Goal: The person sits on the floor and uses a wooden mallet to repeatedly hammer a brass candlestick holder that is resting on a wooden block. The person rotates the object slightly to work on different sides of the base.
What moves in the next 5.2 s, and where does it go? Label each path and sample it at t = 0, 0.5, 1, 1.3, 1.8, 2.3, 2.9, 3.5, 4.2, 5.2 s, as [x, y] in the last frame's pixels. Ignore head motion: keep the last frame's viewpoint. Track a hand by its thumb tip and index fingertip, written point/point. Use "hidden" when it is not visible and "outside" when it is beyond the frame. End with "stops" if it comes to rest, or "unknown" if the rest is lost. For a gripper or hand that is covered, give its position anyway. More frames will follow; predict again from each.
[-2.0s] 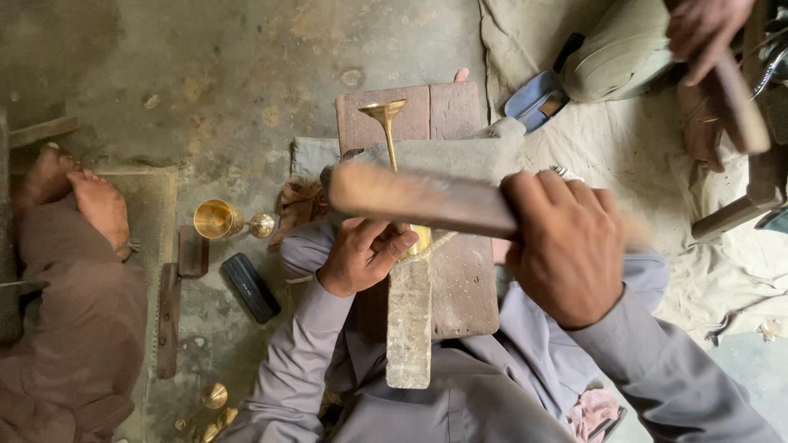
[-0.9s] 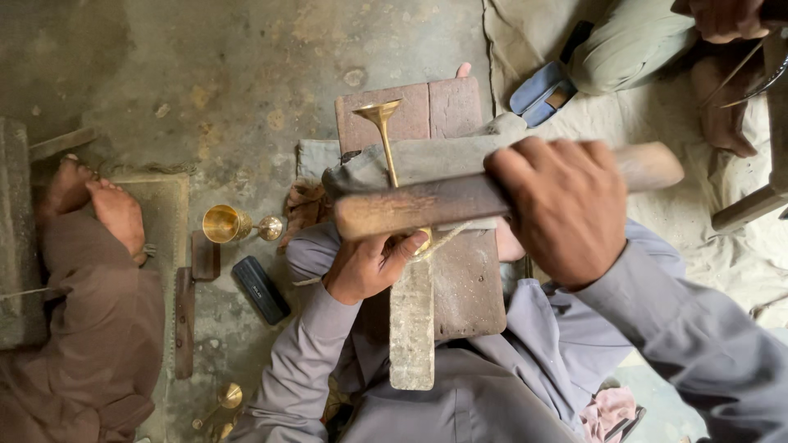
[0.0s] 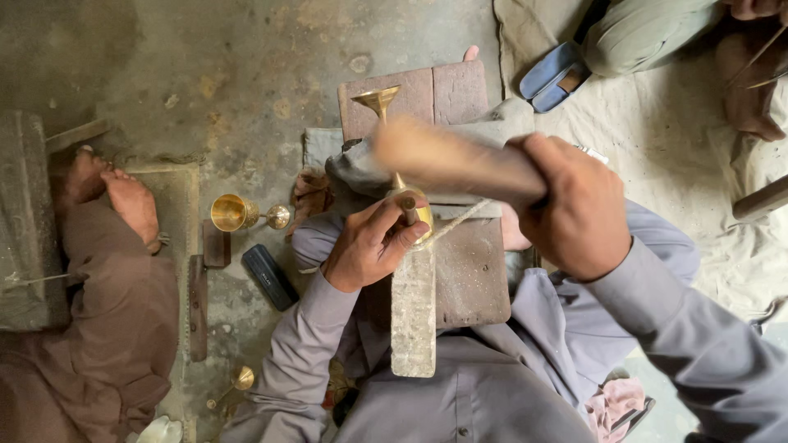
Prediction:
wooden mallet stick: [480, 169] [590, 115] [507, 180] [515, 164] [536, 151] [527, 173] [503, 183] [628, 96] [517, 190] [605, 97]
small metal chisel: [409, 210] [434, 204] [423, 205] [424, 201] [425, 198] [424, 193] [429, 203] [426, 198] [413, 198] [414, 198]
left hand: [425, 229]/[419, 203] [443, 225]/[431, 199] [433, 229]/[420, 208] [433, 225]/[420, 203] [436, 221]/[428, 186] [433, 216]/[421, 187] [437, 218]/[431, 190] [433, 219]/[424, 186] [429, 213]/[406, 200] [427, 214]/[415, 186]
right hand: [516, 189]/[508, 149] [520, 198]/[527, 174] [535, 203]/[527, 165] [520, 198]/[531, 172] [525, 227]/[526, 169] [524, 199]/[555, 164] [525, 201]/[525, 162] [543, 177]/[562, 134] [517, 209]/[542, 179] [527, 155]/[542, 157]

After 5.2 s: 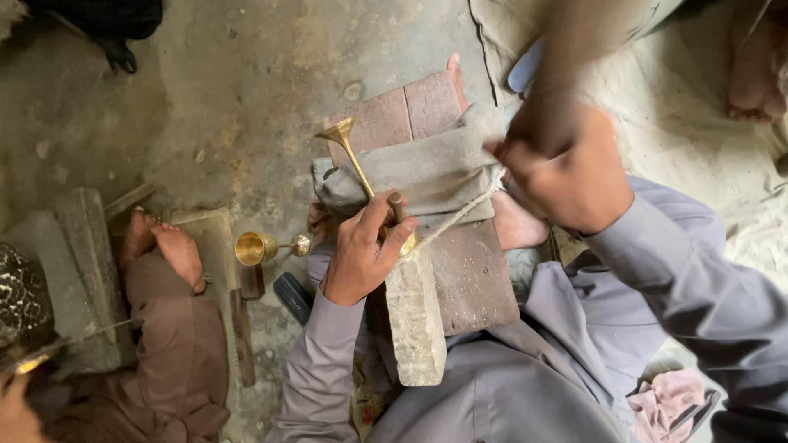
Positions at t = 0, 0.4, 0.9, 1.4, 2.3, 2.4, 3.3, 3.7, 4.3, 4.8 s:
wooden mallet stick: [560, 80] [500, 130] [496, 131] [504, 168] [521, 161] [518, 121] [536, 150] [563, 95] [506, 142] [491, 123]
small metal chisel: [398, 212] [391, 212] [392, 214] [397, 219] [398, 228] [401, 215] [386, 199] [403, 206] stops
left hand: [412, 225]/[399, 200] [409, 220]/[397, 195] [409, 224]/[397, 196] [413, 224]/[403, 206] [417, 228]/[411, 205] [417, 228]/[412, 199] [403, 212]/[391, 189] [417, 224]/[406, 190] stops
right hand: [494, 153]/[512, 152] [504, 148]/[515, 123] [496, 167]/[517, 134] [504, 180]/[509, 148] [527, 167]/[517, 142] [508, 171]/[511, 134] [534, 206]/[571, 147] [529, 199]/[540, 104] [545, 159]/[512, 124] [530, 166]/[532, 108]

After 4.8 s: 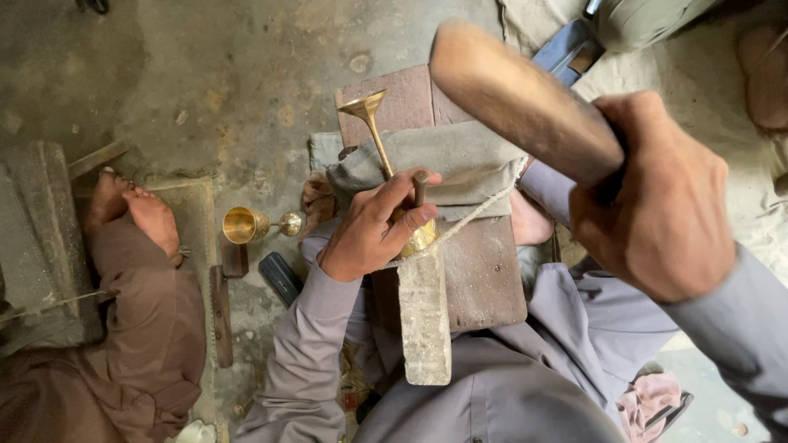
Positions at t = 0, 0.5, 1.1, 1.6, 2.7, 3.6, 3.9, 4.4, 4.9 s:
wooden mallet stick: [548, 121] [555, 188] [418, 191] [410, 203] [468, 158] [357, 250] [353, 287] [377, 234] [382, 238]
small metal chisel: [419, 192] [403, 194] [372, 209] [374, 210] [370, 222] [379, 232] [382, 234] [394, 254] [379, 260]
left hand: [433, 216]/[430, 180] [427, 202]/[427, 165] [391, 222]/[381, 196] [386, 224]/[384, 207] [389, 232]/[372, 210] [408, 244]/[393, 266] [407, 247]/[393, 244] [408, 243]/[393, 238] [392, 244]/[379, 237]
right hand: [583, 172]/[598, 111] [611, 219]/[593, 164] [409, 247]/[448, 188] [403, 243]/[441, 202] [540, 190]/[503, 143] [379, 236]/[355, 195] [390, 238]/[354, 205] [401, 224]/[405, 198] [413, 228]/[417, 203]

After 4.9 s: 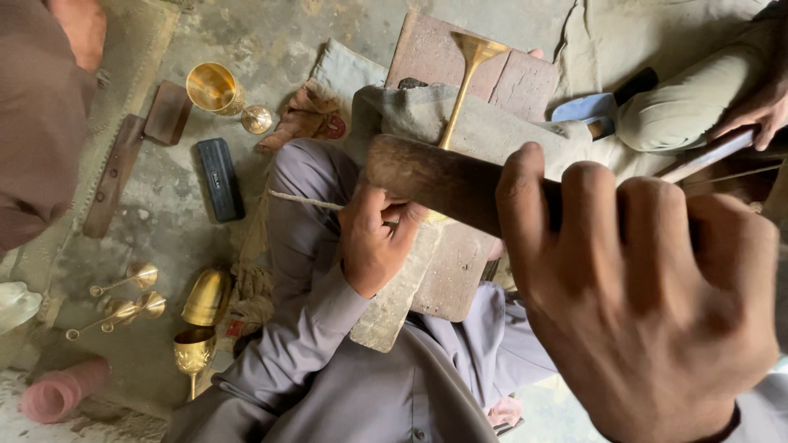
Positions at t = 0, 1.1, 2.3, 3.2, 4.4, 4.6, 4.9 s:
wooden mallet stick: [492, 197] [514, 199] [653, 231] [609, 261] [556, 274] [557, 284] [579, 280]
small metal chisel: [396, 209] [393, 218] [480, 193] [496, 188] [513, 229] [510, 231] [517, 216]
left hand: [424, 200]/[405, 186] [419, 204]/[400, 202] [478, 214]/[486, 177] [493, 207]/[509, 169] [489, 218]/[516, 223] [480, 223]/[519, 223] [481, 227]/[527, 205]
right hand: [545, 205]/[565, 183] [565, 196]/[570, 152] [653, 260]/[689, 226] [633, 298]/[645, 255] [534, 306]/[564, 281] [536, 308]/[567, 288] [567, 303]/[594, 286]

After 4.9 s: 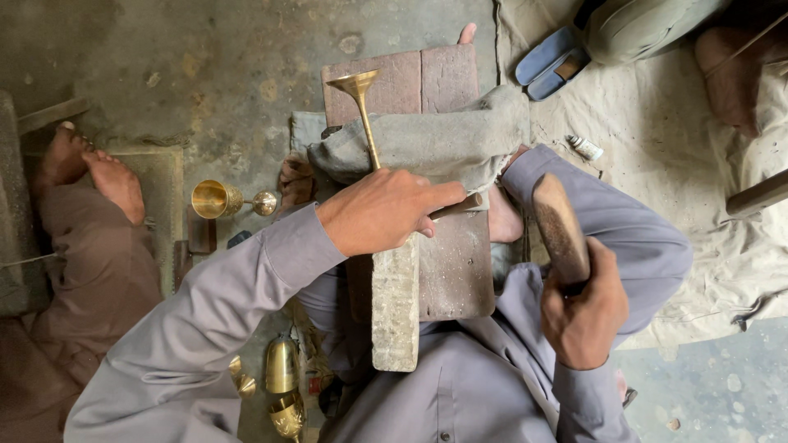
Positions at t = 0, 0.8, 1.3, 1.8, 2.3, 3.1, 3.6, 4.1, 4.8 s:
wooden mallet stick: [564, 240] [525, 246] [561, 237] [523, 184] [483, 145] [538, 163] [551, 155] [491, 152] [606, 54]
small metal chisel: [456, 207] [456, 218] [351, 194] [366, 206] [362, 228] [408, 201] [396, 190] [374, 208] [398, 202]
left hand: [429, 229]/[456, 194] [427, 221]/[456, 211] [377, 195]/[363, 177] [391, 215]/[373, 203] [390, 214]/[375, 211] [411, 219]/[408, 186] [407, 211]/[395, 181] [396, 214]/[379, 202] [409, 222]/[397, 194]
right hand: [562, 267]/[581, 240] [528, 281]/[545, 247] [562, 269]/[582, 240] [553, 213]/[559, 158] [438, 158]/[405, 126] [547, 189]/[551, 132] [563, 179]/[572, 127] [509, 164]/[471, 114] [506, 178]/[515, 161]

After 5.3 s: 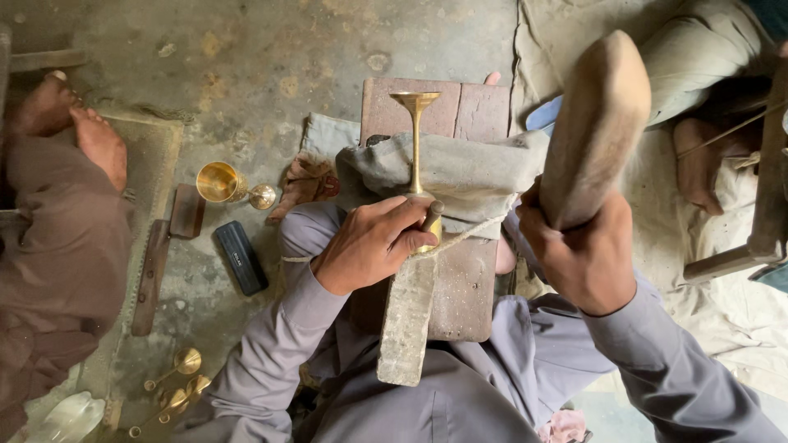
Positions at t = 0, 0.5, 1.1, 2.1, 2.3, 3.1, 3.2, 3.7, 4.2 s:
wooden mallet stick: [591, 141] [507, 180] [512, 187] [533, 228] [516, 213] [485, 170] [486, 173] [431, 182] [413, 187]
small metal chisel: [430, 218] [432, 218] [403, 223] hidden hidden hidden hidden hidden [382, 242]
left hand: [433, 240]/[426, 212] [438, 239]/[436, 209] [426, 237]/[412, 217] [406, 237]/[391, 220] [389, 239]/[369, 214] [397, 239]/[389, 228] [397, 242]/[383, 227] [395, 242]/[389, 234] [395, 244]/[384, 235]
right hand: [526, 214]/[539, 193] [524, 215]/[528, 168] [555, 234]/[546, 164] [586, 215]/[577, 168] [528, 192]/[520, 150] [394, 184]/[405, 168] [398, 178]/[409, 156] [385, 183]/[376, 155] [392, 177]/[375, 136]

